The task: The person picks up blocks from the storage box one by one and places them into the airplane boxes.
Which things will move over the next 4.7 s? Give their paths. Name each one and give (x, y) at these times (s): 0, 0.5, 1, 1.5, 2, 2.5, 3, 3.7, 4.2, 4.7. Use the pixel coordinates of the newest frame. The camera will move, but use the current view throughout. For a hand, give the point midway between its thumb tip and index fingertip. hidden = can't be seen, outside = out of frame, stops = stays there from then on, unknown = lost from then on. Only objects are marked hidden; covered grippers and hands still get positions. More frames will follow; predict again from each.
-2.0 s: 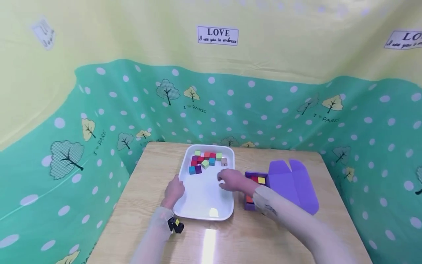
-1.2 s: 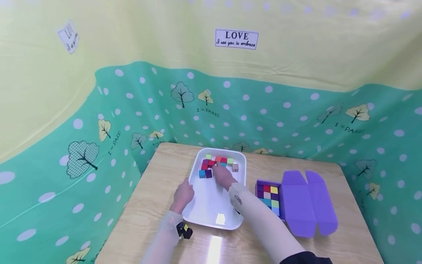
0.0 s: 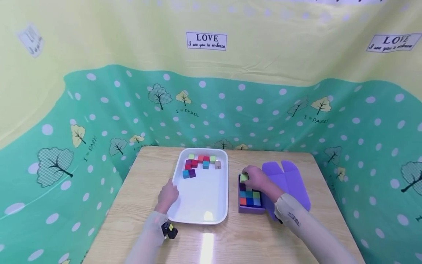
beige block: (218, 165) (218, 165) (218, 165) (218, 165) (218, 165) (218, 165) (219, 164) (220, 162) (246, 173) (249, 179)
right hand: (241, 179) (241, 179) (240, 182) (239, 181) (238, 180) (217, 167) (213, 168) (221, 163) (244, 175) (249, 181)

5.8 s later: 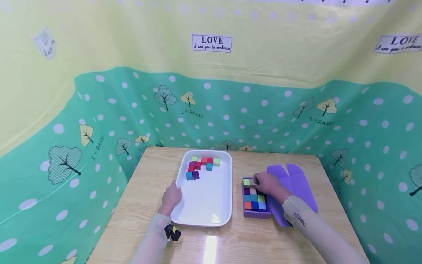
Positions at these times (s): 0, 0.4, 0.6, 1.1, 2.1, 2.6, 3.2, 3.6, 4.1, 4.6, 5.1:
teal block: (209, 166) (209, 166) (209, 166) (209, 166) (208, 174) (239, 169) (259, 177) (261, 180) (260, 181) (260, 182) hidden
right hand: (254, 187) (252, 186) (246, 181) (208, 173) (206, 175) (237, 171) (258, 180) (259, 183) (257, 184) (260, 186) (225, 178)

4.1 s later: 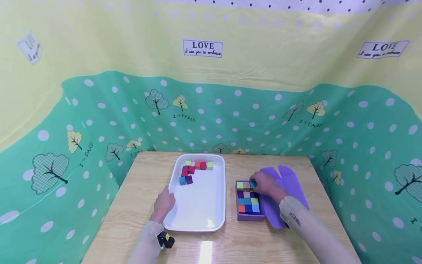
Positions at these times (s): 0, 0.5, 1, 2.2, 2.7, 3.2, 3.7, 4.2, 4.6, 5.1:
dark purple block: (189, 179) (189, 179) (189, 179) (208, 176) (247, 178) (243, 191) (241, 194) stops
right hand: (250, 187) (253, 188) (218, 181) (207, 179) (244, 180) (244, 192) (241, 197) (240, 197) (243, 199) (229, 188)

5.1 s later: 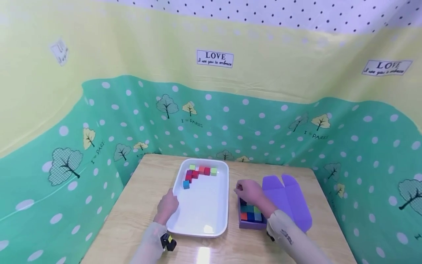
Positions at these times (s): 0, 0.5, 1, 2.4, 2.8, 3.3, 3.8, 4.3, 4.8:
teal block: (187, 185) (187, 185) (185, 185) (215, 187) (238, 189) (253, 192) (252, 197) stops
right hand: (233, 193) (190, 192) (182, 196) (212, 189) (234, 190) (250, 193) (249, 199) (249, 201) (246, 203)

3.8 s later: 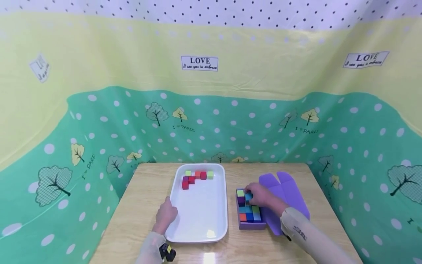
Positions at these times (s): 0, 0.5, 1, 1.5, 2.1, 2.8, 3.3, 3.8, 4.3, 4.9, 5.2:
red block: (185, 185) (185, 185) (185, 185) (185, 185) (185, 184) (193, 189) (200, 194) (236, 192) (254, 195) stops
right hand: (246, 200) (245, 201) (243, 204) (202, 198) (179, 194) (182, 195) (198, 198) (234, 196) (251, 198) stops

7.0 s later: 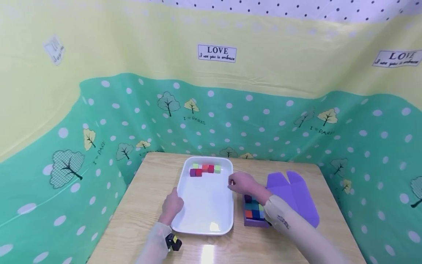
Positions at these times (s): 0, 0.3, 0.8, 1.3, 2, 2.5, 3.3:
red block: (198, 172) (198, 172) hidden hidden (213, 179) (242, 182) (251, 200)
right hand: (227, 189) (205, 182) (195, 181) unknown

